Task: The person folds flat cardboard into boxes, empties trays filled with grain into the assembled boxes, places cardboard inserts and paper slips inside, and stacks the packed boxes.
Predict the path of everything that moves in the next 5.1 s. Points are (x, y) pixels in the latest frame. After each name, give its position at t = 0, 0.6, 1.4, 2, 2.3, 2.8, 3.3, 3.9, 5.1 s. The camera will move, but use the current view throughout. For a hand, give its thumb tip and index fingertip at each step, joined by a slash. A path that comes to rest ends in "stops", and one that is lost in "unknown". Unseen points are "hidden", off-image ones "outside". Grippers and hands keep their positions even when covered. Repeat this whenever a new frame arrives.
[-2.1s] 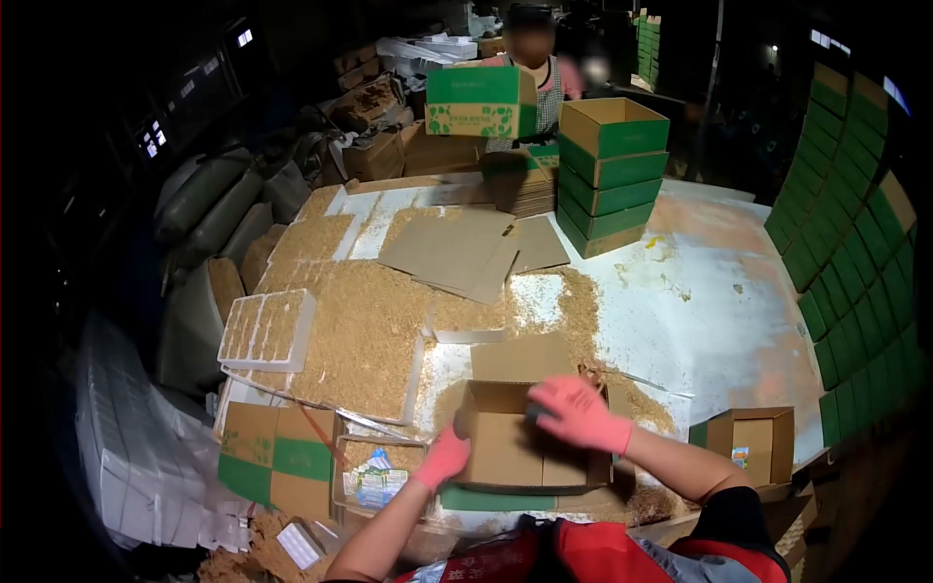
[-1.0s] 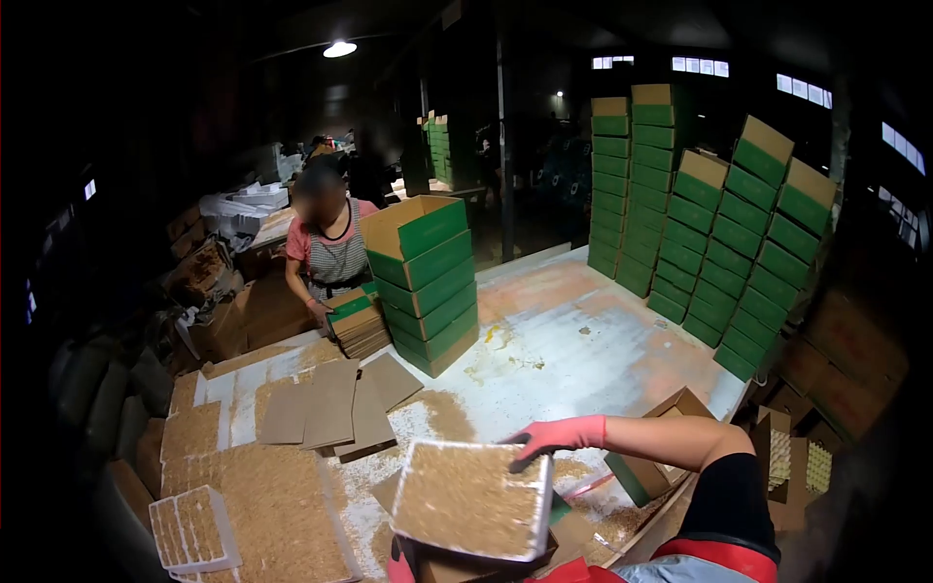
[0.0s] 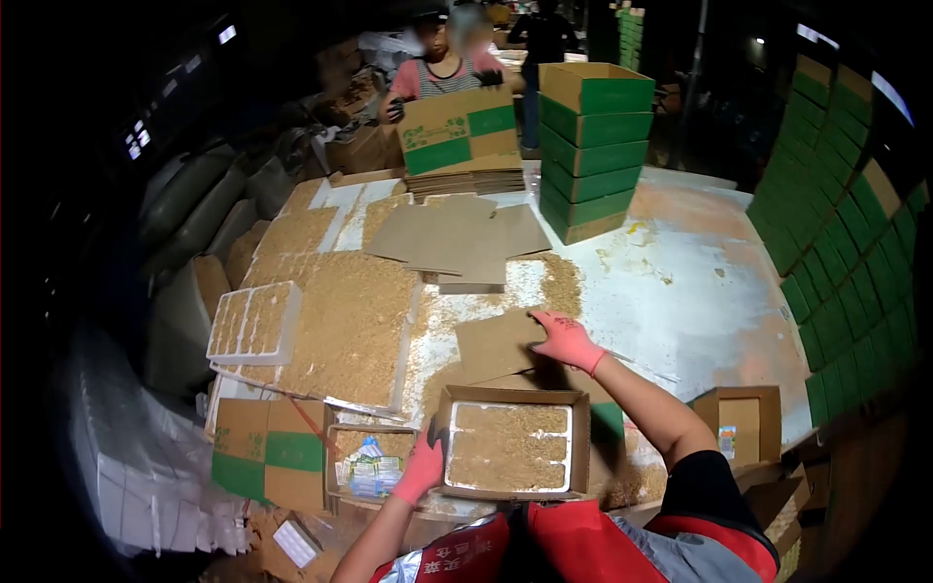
green and brown cardboard box: (513, 442) (504, 443) (504, 443) (504, 443) (493, 432) (676, 410) (761, 419) (751, 417) (751, 417)
green and brown cardboard box: (604, 423) (604, 423) (604, 423) (604, 423) (604, 423) (604, 423) (604, 423) (527, 433) (599, 446)
brown cardboard insert sheet: (500, 343) (484, 298) (509, 442) (759, 426) stops
colorful printed paper slip: hidden hidden (359, 461) (739, 415) stops
left hand: (439, 437)/(435, 417) (366, 478)/(353, 474) (354, 464)/(344, 458) (425, 454)/(420, 430) (450, 439)/(452, 428) (646, 416)/(656, 417) (736, 411)/(713, 409) (457, 427)/(426, 420) (480, 473)/(494, 459)
right hand: (528, 361)/(528, 327) (519, 334)/(506, 315) (527, 484)/(506, 449) (598, 425)/(598, 401) (542, 447)/(566, 422) (768, 421)/(784, 414) (816, 447)/(825, 423) (589, 437)/(614, 423) (617, 360)/(614, 350)

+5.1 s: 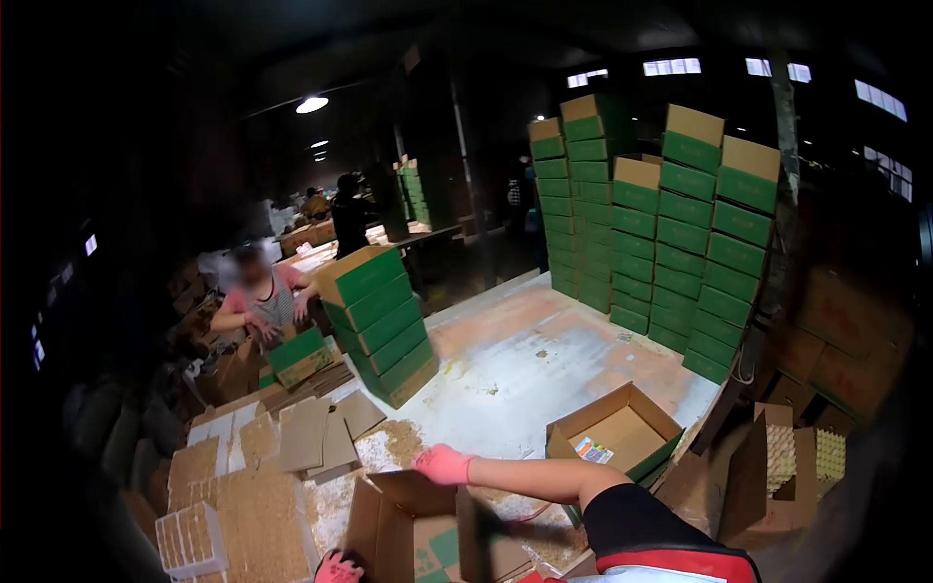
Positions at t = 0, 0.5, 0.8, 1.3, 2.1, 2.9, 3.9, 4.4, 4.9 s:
green and brown cardboard box: (415, 532) (392, 545) (409, 551) (363, 533) (394, 546) (418, 544) (388, 540) (391, 543) (380, 528)
white foam tray of grain: hidden hidden hidden (277, 559) (277, 559) (273, 533) (399, 546) (426, 554) (426, 554)
left hand: (361, 581)/(366, 569) (407, 553)/(397, 531) (377, 552)/(366, 527) (347, 566)/(334, 550) (365, 573)/(348, 567) (384, 574)/(363, 563) (337, 560)/(337, 558) (341, 557)/(334, 550) (331, 538)/(306, 525)
right hand: (425, 474)/(420, 468) (416, 517)/(415, 496) (414, 504)/(420, 484) (395, 543)/(398, 524) (298, 520)/(293, 501) (284, 535)/(285, 534) (406, 523)/(403, 518) (348, 446)/(361, 443) (371, 450)/(368, 441)

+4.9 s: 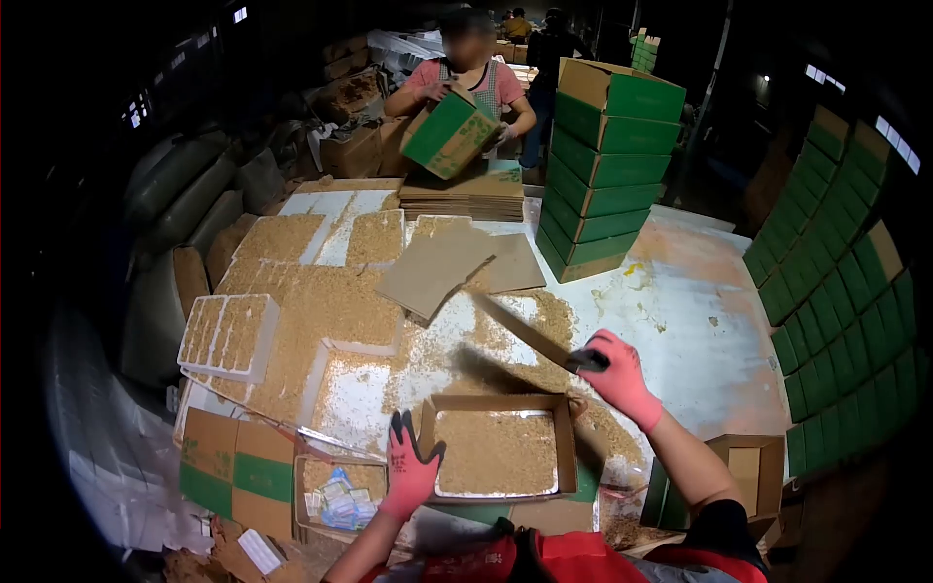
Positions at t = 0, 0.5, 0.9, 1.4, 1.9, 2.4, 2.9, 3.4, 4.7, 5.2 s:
green and brown cardboard box: (499, 447) (498, 451) (498, 451) (498, 451) (498, 451) (500, 453) (494, 448) (730, 456) (757, 460) (757, 460)
green and brown cardboard box: (539, 510) (539, 510) (539, 510) (539, 510) (539, 510) (539, 510) (539, 510) (539, 510) (502, 462) (511, 484)
brown cardboard insert sheet: (525, 334) (516, 460) (493, 448) (490, 444) (765, 474) stops
brown cardboard insert sheet: (531, 338) (578, 272) (668, 302) stops
colorful printed paper slip: hidden hidden hidden (310, 500) (505, 466) (756, 476) stops
left hand: (437, 446)/(413, 417) (443, 474)/(461, 463) (428, 484)/(435, 464) (315, 494)/(309, 486) (490, 468)/(483, 457) (363, 499)/(343, 478) (448, 457)/(457, 443) (700, 479)/(702, 480) (428, 445)/(406, 434) (498, 480)/(508, 447)
right hand: (574, 372)/(578, 359) (632, 338)/(636, 321) (519, 494)/(492, 467) (499, 488)/(493, 465) (521, 482)/(518, 450) (564, 442)/(573, 420) (538, 459)/(555, 432) (764, 492)/(772, 480) (584, 483)/(617, 465) (608, 470)/(630, 431)

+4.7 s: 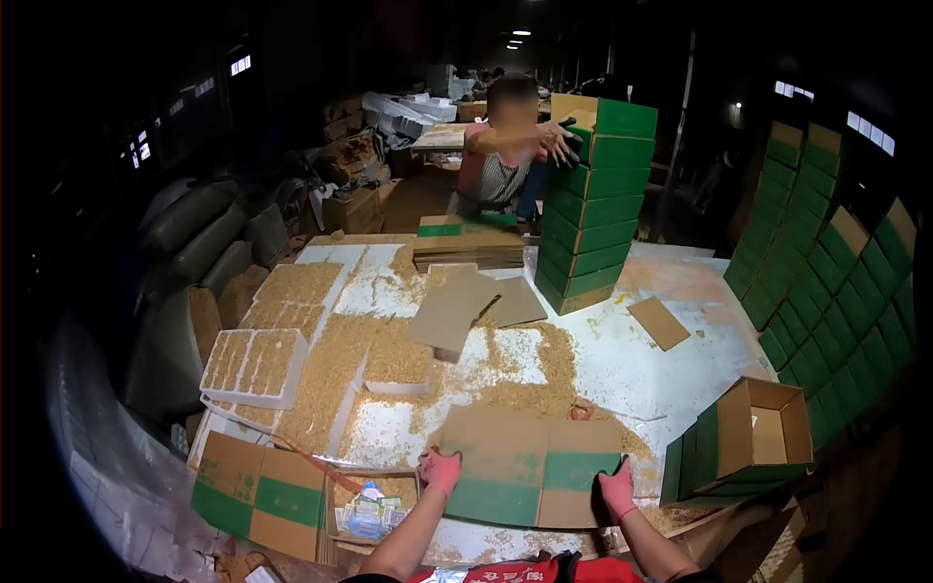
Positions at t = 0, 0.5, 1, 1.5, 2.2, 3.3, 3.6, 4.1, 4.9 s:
green and brown cardboard box: (525, 466) (538, 460) (551, 448) (507, 462) (500, 446) (516, 466) (516, 465) (515, 471) (515, 450)
white foam tray of grain: (398, 357) (398, 357) (398, 357) (398, 357) (398, 357) (396, 357) (388, 348) (517, 393) (506, 452)
left hand: (457, 453)/(435, 447) (531, 456)/(537, 421) (509, 481)/(518, 472) (516, 463)/(527, 436) (457, 455)/(451, 425) (466, 466)/(456, 449) (458, 470)/(456, 461) (460, 443)/(458, 434) (451, 425)/(453, 424)
right hand: (602, 474)/(630, 456) (622, 439)/(634, 402) (586, 391)/(579, 382) (568, 446)/(572, 429) (551, 462)/(561, 450) (418, 370)/(423, 374) (408, 355)/(409, 361) (578, 367)/(568, 369) (523, 444)/(524, 425)

